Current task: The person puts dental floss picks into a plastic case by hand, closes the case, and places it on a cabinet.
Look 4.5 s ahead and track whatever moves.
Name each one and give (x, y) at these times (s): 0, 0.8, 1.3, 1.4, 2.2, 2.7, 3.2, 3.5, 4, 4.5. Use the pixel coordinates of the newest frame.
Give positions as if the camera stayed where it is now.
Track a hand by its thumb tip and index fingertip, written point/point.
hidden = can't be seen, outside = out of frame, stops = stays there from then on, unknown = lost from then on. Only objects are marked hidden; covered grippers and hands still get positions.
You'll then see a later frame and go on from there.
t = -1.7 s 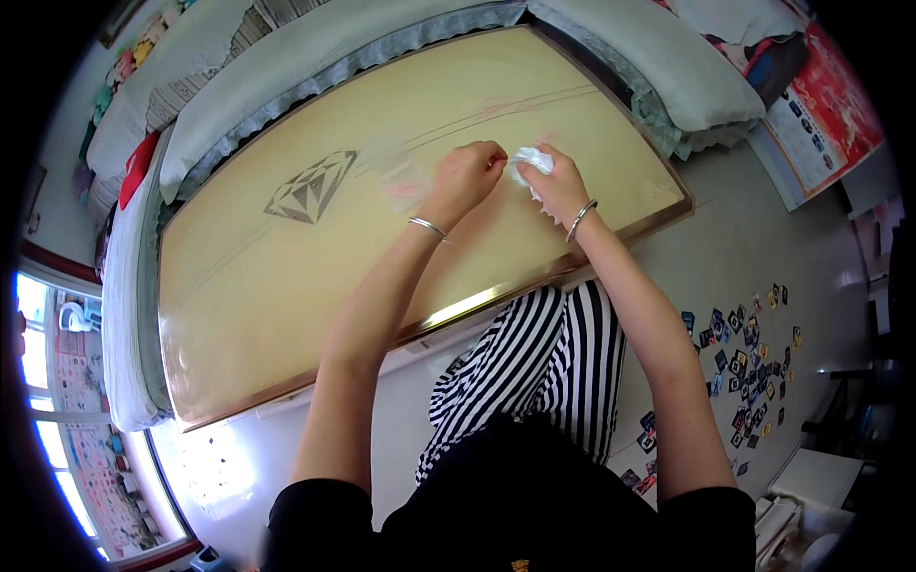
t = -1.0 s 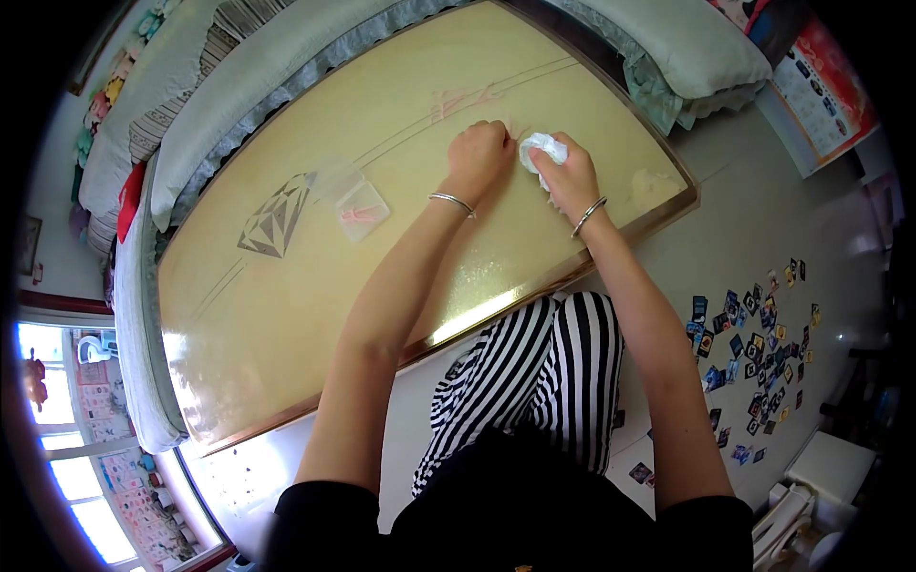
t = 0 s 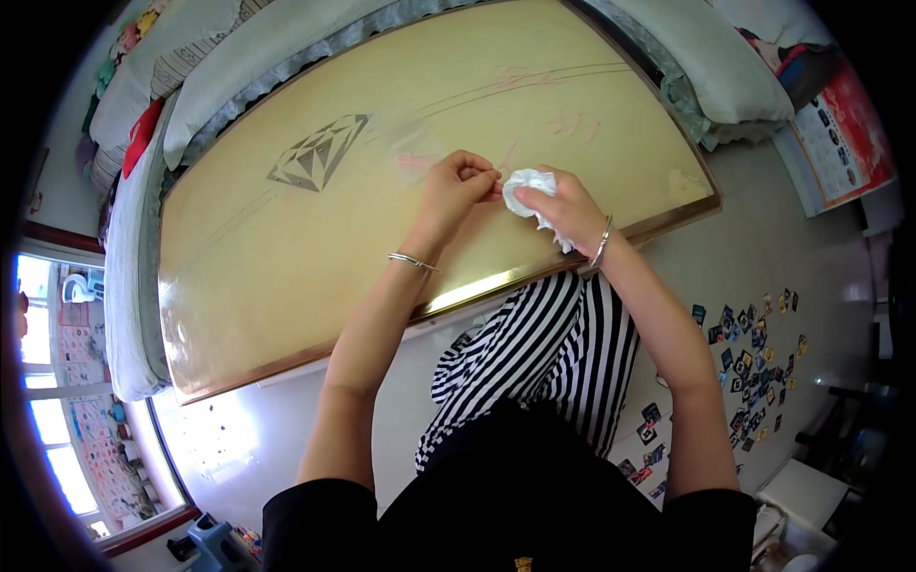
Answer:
crumpled white tissue: (528, 190) (504, 181) (506, 158) (509, 150) (509, 185) (511, 151) (547, 136) (522, 177) (448, 130) (438, 151)
pink floss pick: (507, 159) (483, 157) (485, 181) (485, 172) (487, 152) (487, 163) (486, 149) (486, 149) (403, 147) (409, 150)
left hand: (489, 170)/(491, 172) (475, 178)/(477, 175) (479, 183)/(493, 186) (478, 172)/(493, 173) (473, 168)/(480, 172) (478, 172)/(488, 167) (469, 168)/(477, 173) (466, 165)/(476, 168) (383, 146)/(390, 158) (392, 140)/(394, 142)
right hand: (526, 177)/(520, 178) (489, 180)/(491, 186) (485, 154)/(484, 154) (490, 148)/(489, 149) (488, 185)/(491, 182) (491, 149)/(491, 149) (528, 124)/(525, 126) (497, 178)/(499, 174) (428, 124)/(430, 125) (429, 153)/(435, 142)

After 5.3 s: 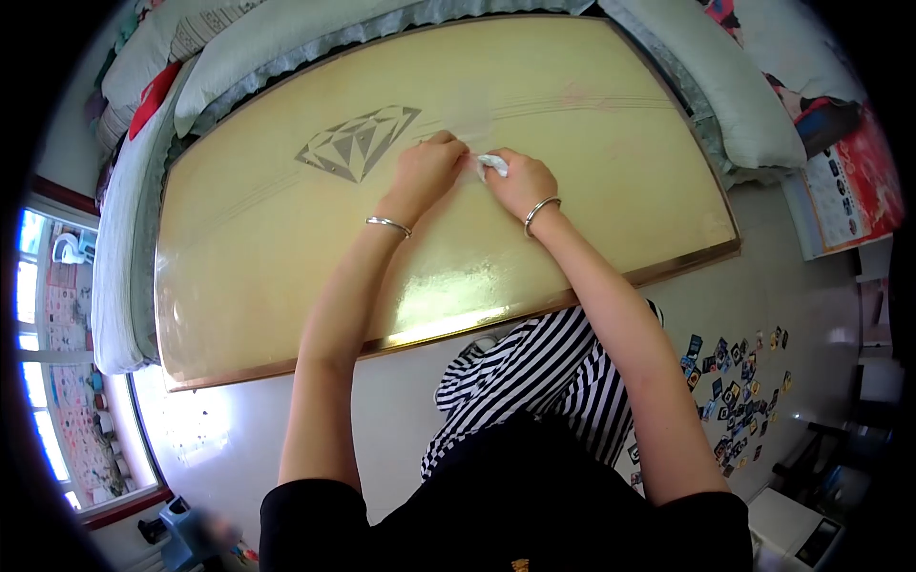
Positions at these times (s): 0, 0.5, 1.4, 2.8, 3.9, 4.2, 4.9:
crumpled white tissue: (492, 164) (619, 166) (637, 176) (578, 202) (582, 193) (573, 192) (587, 181)
pink floss pick: hidden hidden (618, 155) (556, 182) (549, 206) (555, 180) (552, 179)
left hand: (463, 158)/(464, 153) (586, 167)/(584, 160) (600, 153)/(595, 152) (544, 200)/(545, 196) (541, 200)/(554, 207) (542, 194)/(549, 197) (537, 190)/(540, 193)
right hand: (486, 166)/(492, 163) (608, 157)/(606, 165) (653, 164)/(635, 165) (564, 201)/(562, 201) (563, 190)/(557, 188) (559, 190)/(557, 193) (568, 179)/(562, 179)

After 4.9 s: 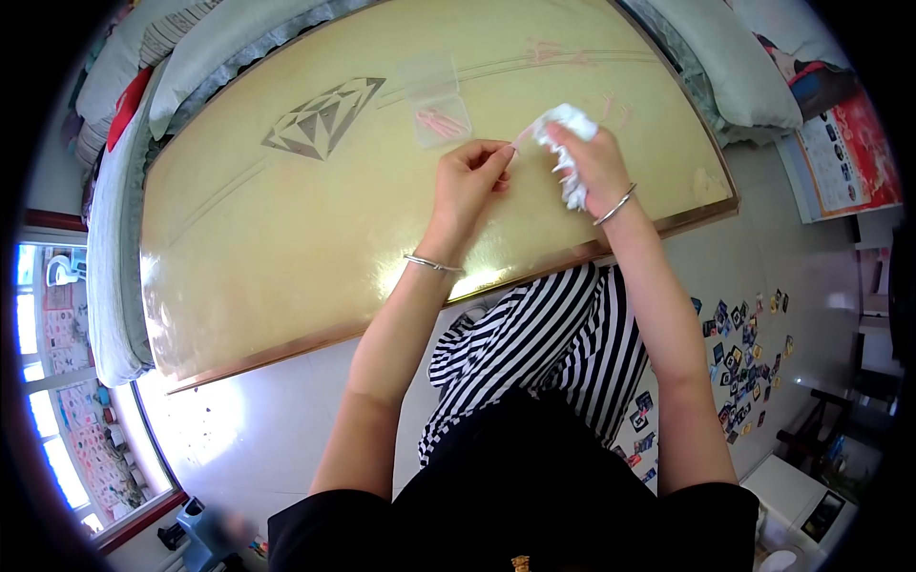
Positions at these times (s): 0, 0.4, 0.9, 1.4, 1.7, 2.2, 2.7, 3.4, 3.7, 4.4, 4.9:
crumpled white tissue: (567, 136) (579, 131) (559, 136) (473, 129) (473, 126) (470, 130) (494, 116) (650, 140) (652, 140) (585, 166) (547, 195)
pink floss pick: (524, 134) (520, 132) (497, 127) (430, 115) (437, 117) (442, 123) hidden hidden hidden hidden hidden
pink floss pick: (608, 107) (608, 107) hidden hidden hidden hidden hidden hidden (618, 114) (560, 155) (537, 143)
left hand: (511, 149)/(515, 152) (506, 148)/(508, 148) (477, 137)/(486, 131) (416, 105)/(421, 107) (424, 105)/(424, 103) (432, 116)/(426, 114) (433, 104)/(430, 101) (611, 123)/(604, 119) (609, 111)/(599, 106) (545, 167)/(544, 163) (523, 167)/(521, 163)
right hand: (544, 134)/(539, 135) (557, 125)/(552, 125) (540, 127)/(536, 113) (459, 130)/(463, 128) (465, 128)/(471, 121) (465, 132)/(470, 125) (479, 114)/(482, 115) (647, 125)/(639, 126) (661, 124)/(647, 128) (612, 144)/(594, 149) (543, 172)/(543, 180)

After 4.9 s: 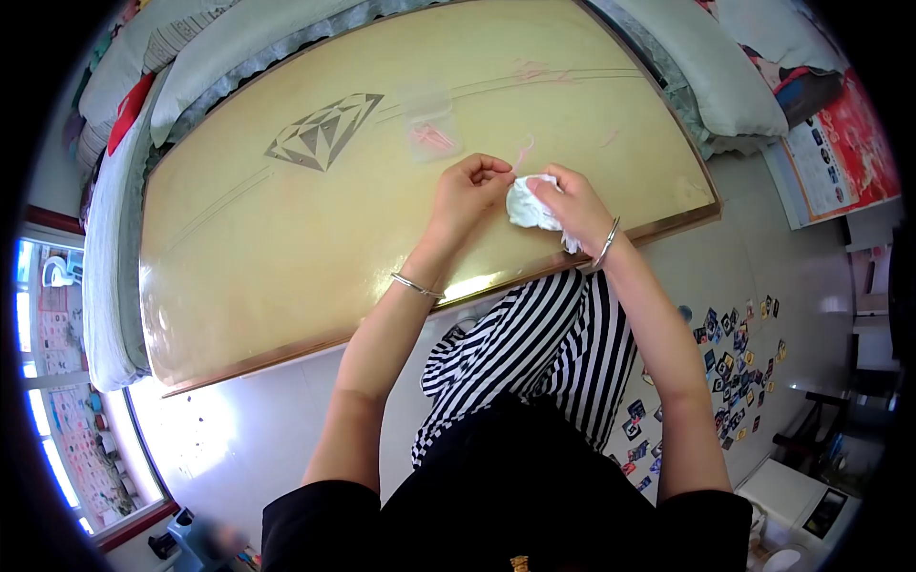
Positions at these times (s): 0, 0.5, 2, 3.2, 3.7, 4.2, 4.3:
crumpled white tissue: (532, 203) (539, 178) (509, 197) (469, 147) (457, 157) (457, 156) (463, 150)
pink floss pick: (522, 154) (512, 144) (496, 142) (439, 138) (434, 135) (433, 137) hidden
left hand: (510, 177)/(508, 173) (501, 170)/(502, 165) (490, 165)/(494, 154) (429, 135)/(429, 133) (432, 140)/(427, 140) (428, 140)/(423, 128) (426, 138)/(424, 124)
right hand: (528, 181)/(528, 189) (533, 165)/(527, 170) (496, 188)/(494, 189) (456, 145)/(449, 132) (449, 156)/(435, 141) (449, 158)/(436, 146) (455, 150)/(443, 136)

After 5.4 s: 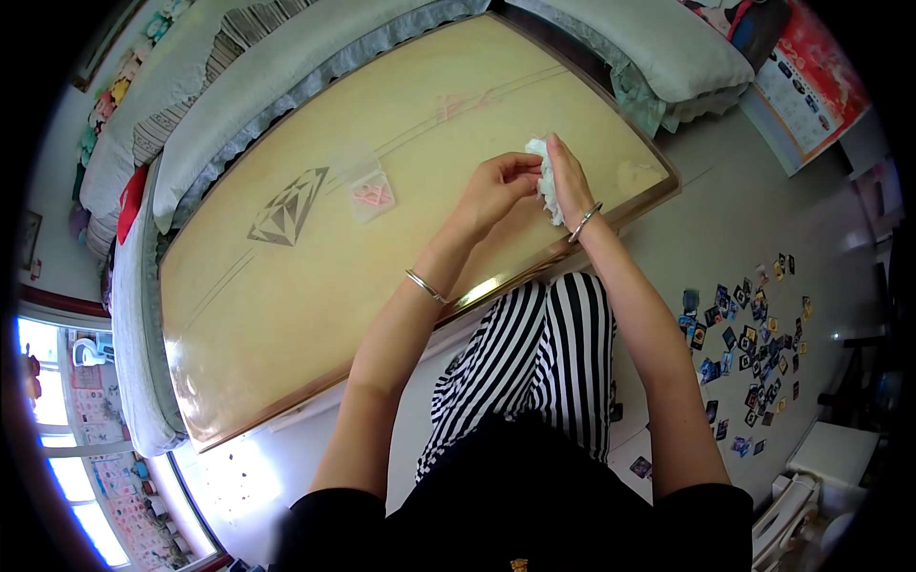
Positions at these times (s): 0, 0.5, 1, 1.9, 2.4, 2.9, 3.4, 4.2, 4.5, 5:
crumpled white tissue: (545, 174) (563, 154) (562, 155) (461, 223) (450, 183) (455, 191) (445, 190) (426, 257) (408, 239) (409, 245)
pink floss pick: (536, 143) (536, 143) (540, 152) (439, 193) (430, 203) (429, 219) (418, 220) (417, 222) (389, 222) (388, 217)
left hand: (536, 177)/(540, 162) (532, 150)/(521, 145) (529, 150)/(526, 147) (438, 227)/(439, 220) (429, 236)/(431, 229) (421, 248)/(431, 246) (413, 244)/(428, 246) (410, 247)/(426, 242) (388, 248)/(398, 240) (385, 246)/(385, 237)
right hand: (551, 141)/(535, 150) (557, 150)/(557, 154) (557, 152)/(559, 153) (450, 226)/(453, 223) (433, 177)/(436, 184) (433, 191)/(428, 189) (423, 195)/(426, 186) (412, 249)/(416, 247) (394, 248)/(399, 246) (393, 253)/(401, 257)

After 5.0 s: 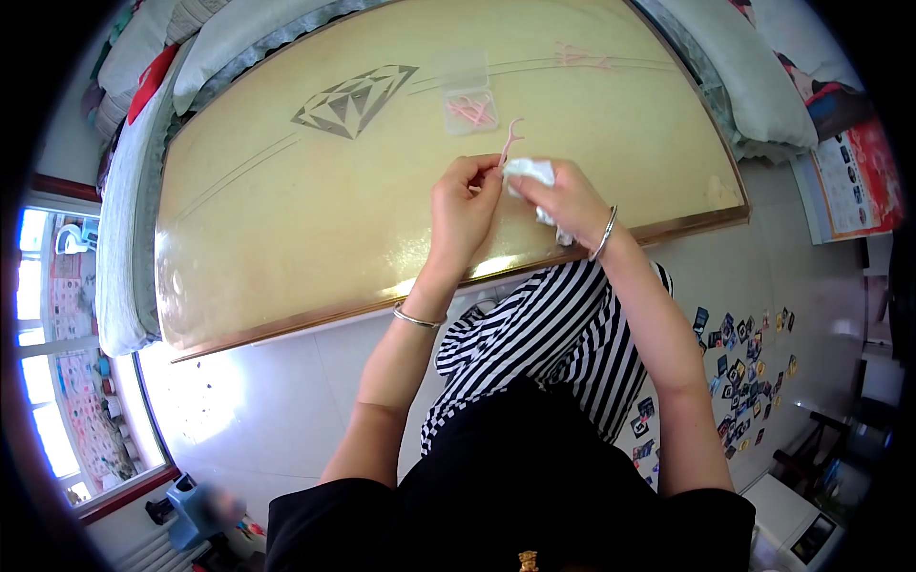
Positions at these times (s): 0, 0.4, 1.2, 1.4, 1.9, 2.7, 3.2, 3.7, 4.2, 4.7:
crumpled white tissue: (530, 177) (511, 137) (479, 123) (482, 119) (576, 86) (603, 66) (602, 78) (597, 149) (557, 177) (585, 167)
pink floss pick: (511, 139) (477, 131) (460, 108) hidden hidden hidden hidden hidden hidden hidden
pink floss pick: hidden hidden hidden hidden hidden (572, 56) (580, 71) (582, 114) (541, 135) (533, 148)
left hand: (499, 169)/(499, 159) (462, 143)/(462, 137) (455, 118)/(454, 111) (456, 112)/(454, 107) (552, 78)/(547, 74) (567, 62)/(560, 61) (570, 79)/(559, 73) (568, 135)/(568, 133) (528, 157)/(529, 155) (516, 168)/(526, 166)
right hand: (512, 179)/(510, 186) (491, 140)/(491, 142) (470, 131)/(465, 114) (473, 125)/(471, 112) (562, 83)/(561, 88) (596, 65)/(593, 70) (594, 76)/(596, 80) (592, 142)/(585, 148) (545, 178)/(542, 181) (561, 166)/(552, 168)

